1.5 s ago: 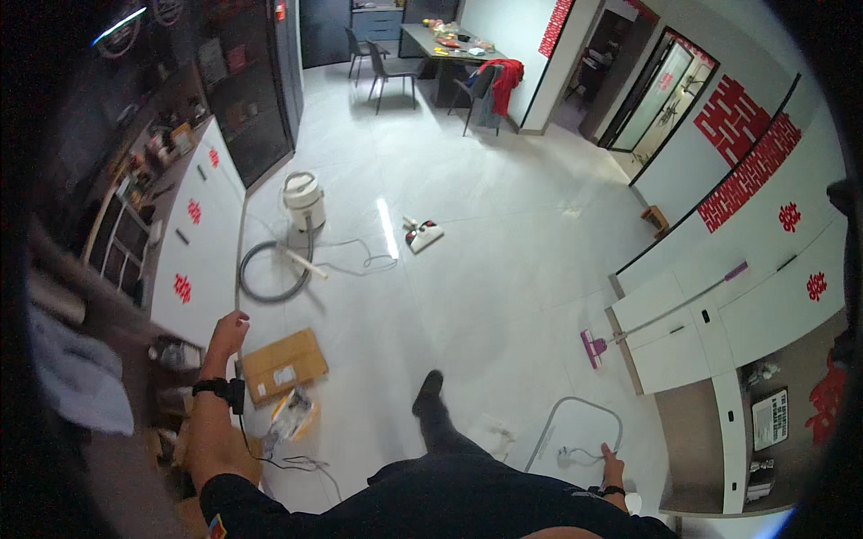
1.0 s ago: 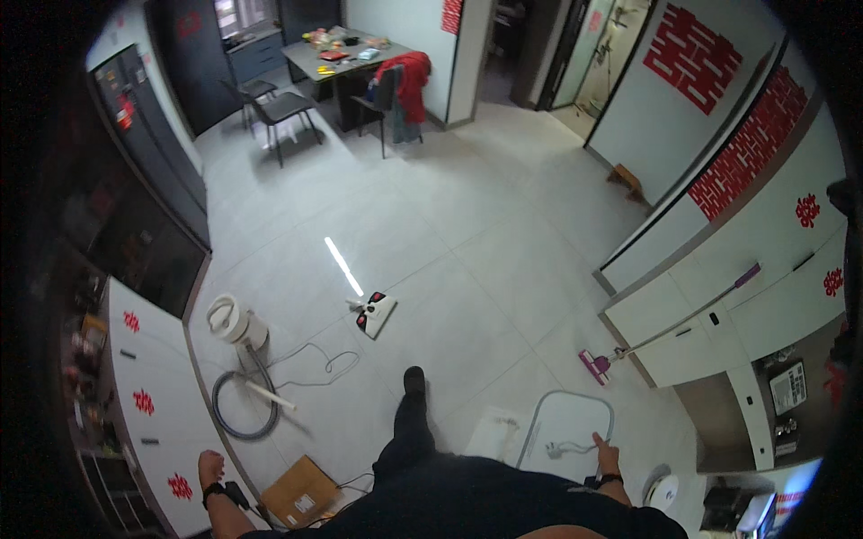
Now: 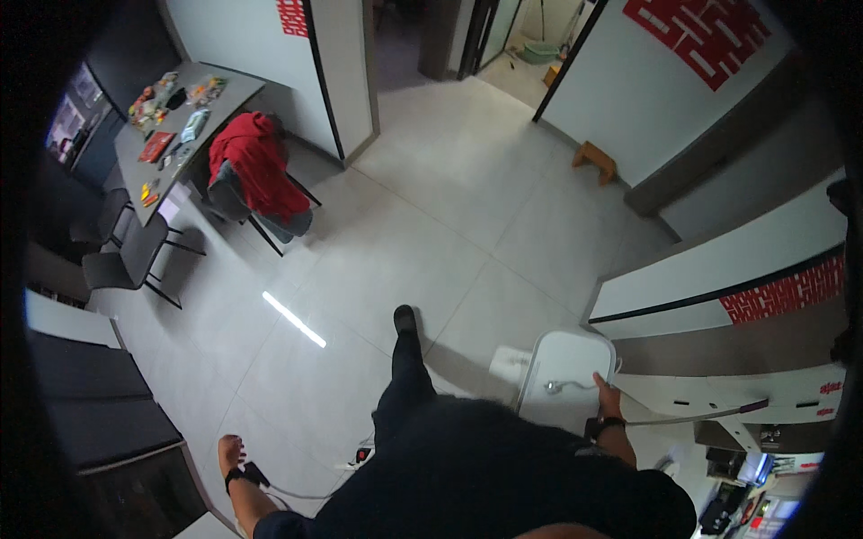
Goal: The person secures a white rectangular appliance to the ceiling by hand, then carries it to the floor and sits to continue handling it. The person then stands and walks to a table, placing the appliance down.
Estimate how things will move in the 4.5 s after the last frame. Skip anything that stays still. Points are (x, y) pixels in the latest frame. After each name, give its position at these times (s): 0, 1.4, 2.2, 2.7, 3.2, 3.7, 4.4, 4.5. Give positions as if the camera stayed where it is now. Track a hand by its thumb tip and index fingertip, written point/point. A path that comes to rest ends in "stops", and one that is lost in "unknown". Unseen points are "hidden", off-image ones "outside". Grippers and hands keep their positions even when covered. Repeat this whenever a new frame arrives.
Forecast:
white robot vacuum dock with tray and power cord: (564, 383) (519, 100) (506, 68) (507, 70) (511, 58) (509, 59) (531, 72) (532, 71)
left hand: (237, 434)/(238, 433) (388, 89)/(391, 96) (395, 74)/(394, 77) (417, 100)/(417, 104) (412, 111)/(412, 116) (405, 105)/(406, 111) stops
right hand: (595, 373)/(600, 384) (540, 88)/(547, 104) (522, 60)/(531, 70) (522, 64)/(530, 75) (521, 50)/(535, 63) (527, 48)/(536, 59) (546, 56)/(556, 67) (547, 56)/(557, 66)

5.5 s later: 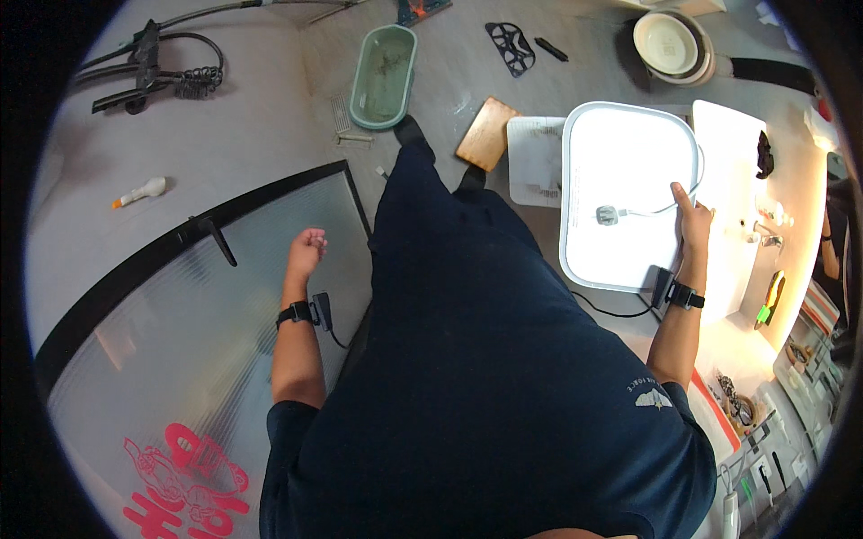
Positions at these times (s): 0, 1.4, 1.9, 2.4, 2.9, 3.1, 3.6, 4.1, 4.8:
white robot vacuum dock with tray and power cord: (623, 193) (604, 162) (540, 128) (486, 134) (506, 164) (503, 163) (510, 126) (500, 198) (481, 257)
left hand: (320, 238)/(324, 235) (347, 257)/(351, 254) (343, 262)/(348, 258) (353, 273)/(358, 269) (422, 303)/(423, 295) (511, 271)/(496, 250) (532, 206)/(504, 199) (545, 248)/(537, 235) (498, 298)/(457, 334)
right hand: (672, 187)/(678, 208) (677, 138)/(693, 144) (619, 126)/(652, 115) (549, 116)/(568, 88) (509, 128)/(535, 97) (504, 126)/(535, 95) (496, 103)/(502, 78) (467, 218)/(464, 168) (498, 287)/(462, 273)

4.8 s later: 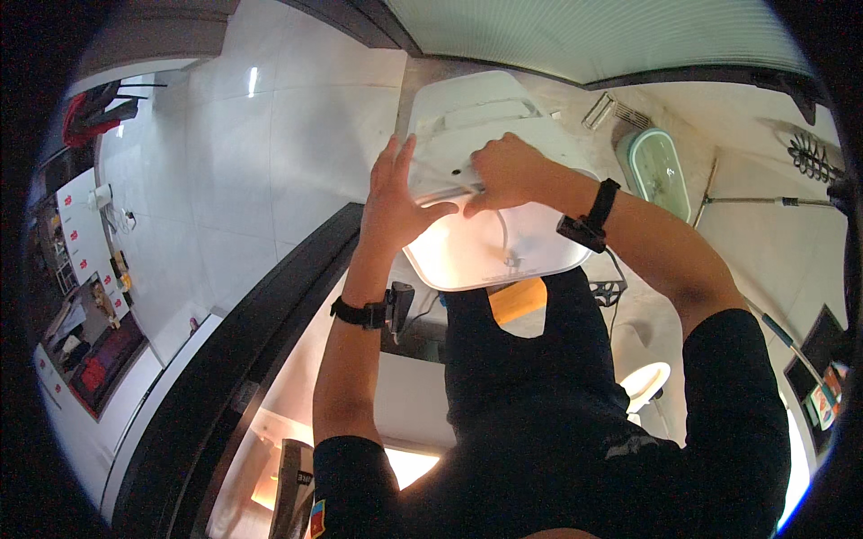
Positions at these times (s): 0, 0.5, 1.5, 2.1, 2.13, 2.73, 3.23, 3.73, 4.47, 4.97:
white robot vacuum dock with tray and power cord: (492, 202) (477, 208) (470, 213) (467, 175) stops
left hand: (453, 210)/(417, 144) (439, 227)/(416, 186) (419, 204)/(406, 185) (372, 287)/(366, 286) (387, 312)/(384, 311) (469, 470)/(464, 465) (465, 449)/(462, 440) (479, 461)/(474, 451) (488, 448)/(484, 437) (484, 434)/(481, 421)
right hand: (476, 218)/(496, 179) (451, 215)/(447, 182) (425, 195)/(415, 176) (584, 310)/(588, 300) (591, 328)/(597, 320) (618, 431)/(611, 429) (609, 405)/(605, 396) (644, 431)/(640, 428) (659, 413)/(652, 412) (635, 423)/(633, 416)

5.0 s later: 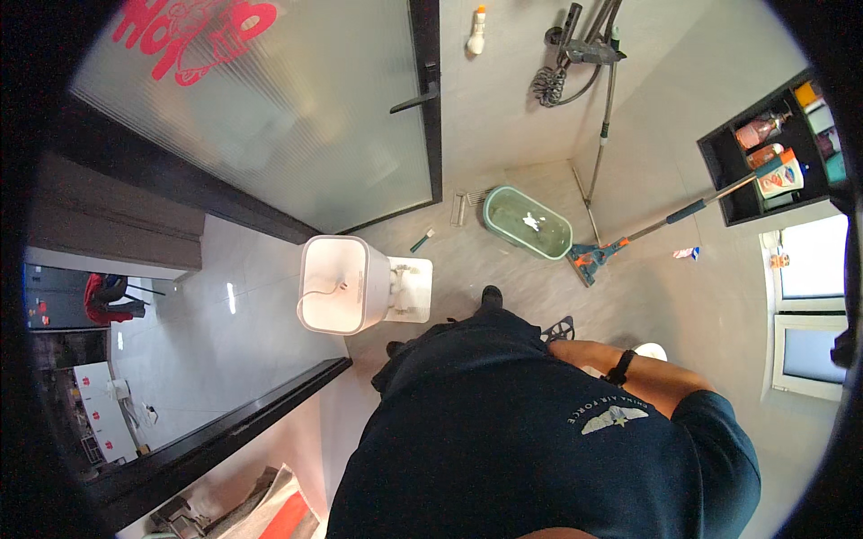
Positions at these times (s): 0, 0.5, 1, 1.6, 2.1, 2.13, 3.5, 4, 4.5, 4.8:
left hand: (398, 439)/(397, 432) (402, 451)/(400, 443) (416, 406)/(414, 410) (435, 449)/(429, 454) (443, 357)/(443, 361) (443, 350)/(444, 354) (411, 309)/(407, 306) (370, 326)/(363, 324) (351, 330)/(345, 335) (340, 329)/(337, 340)
right hand: (554, 373)/(549, 370) (558, 365)/(551, 363) (535, 332)/(546, 336) (547, 371)/(559, 367) (474, 278)/(473, 279) (466, 272)/(465, 273) (445, 242)/(443, 245) (436, 234)/(437, 237) (436, 230)/(436, 234) (446, 236)/(444, 238)

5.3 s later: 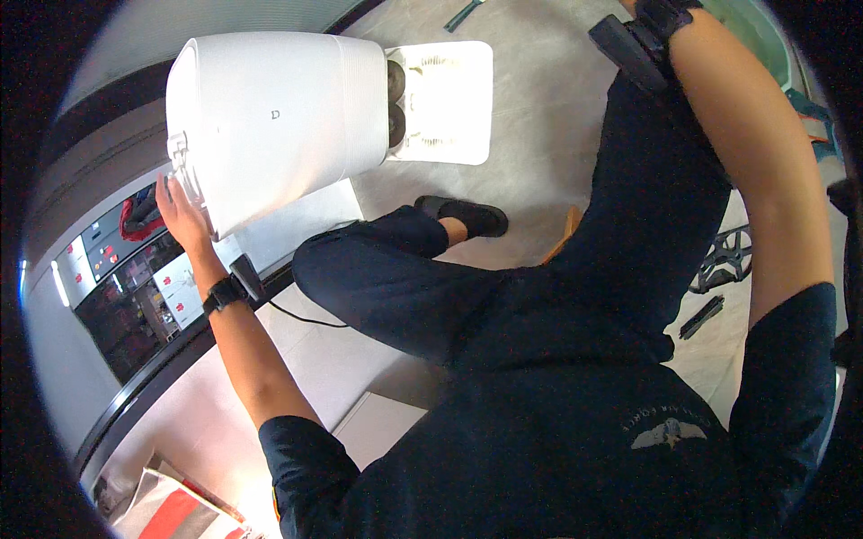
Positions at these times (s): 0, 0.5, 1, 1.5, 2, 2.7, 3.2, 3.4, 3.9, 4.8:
left hand: (171, 182)/(164, 174) (190, 171)/(181, 166) (193, 169)/(184, 164) (192, 170)/(183, 165) (191, 172)/(182, 166) (192, 173)/(184, 170) (194, 174)/(186, 170) (195, 173)/(185, 169) (196, 165)/(184, 162) (190, 167)/(183, 165)

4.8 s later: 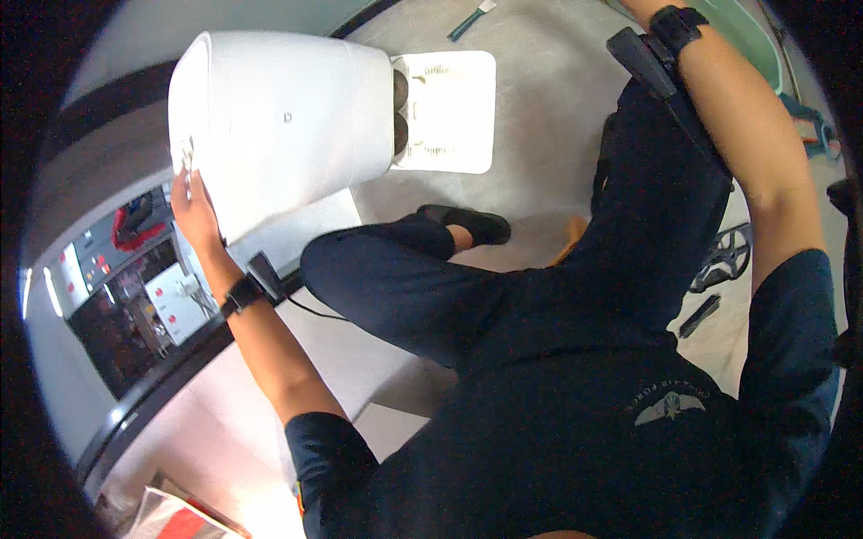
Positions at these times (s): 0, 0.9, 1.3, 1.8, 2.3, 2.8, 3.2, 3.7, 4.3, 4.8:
left hand: (194, 172)/(186, 169) (192, 175)/(186, 169) (193, 175)/(186, 170) (192, 176)/(177, 171) (369, 182)/(370, 167) (432, 169)/(436, 178) (442, 168)/(448, 171) (445, 169)/(452, 169) (442, 164)/(443, 169) (452, 188)/(455, 183)
right hand: outside outside outside outside outside outside/(539, 0) outside (521, 3)/(522, 4) (491, 13)/(504, 20) (485, 11)/(494, 19)

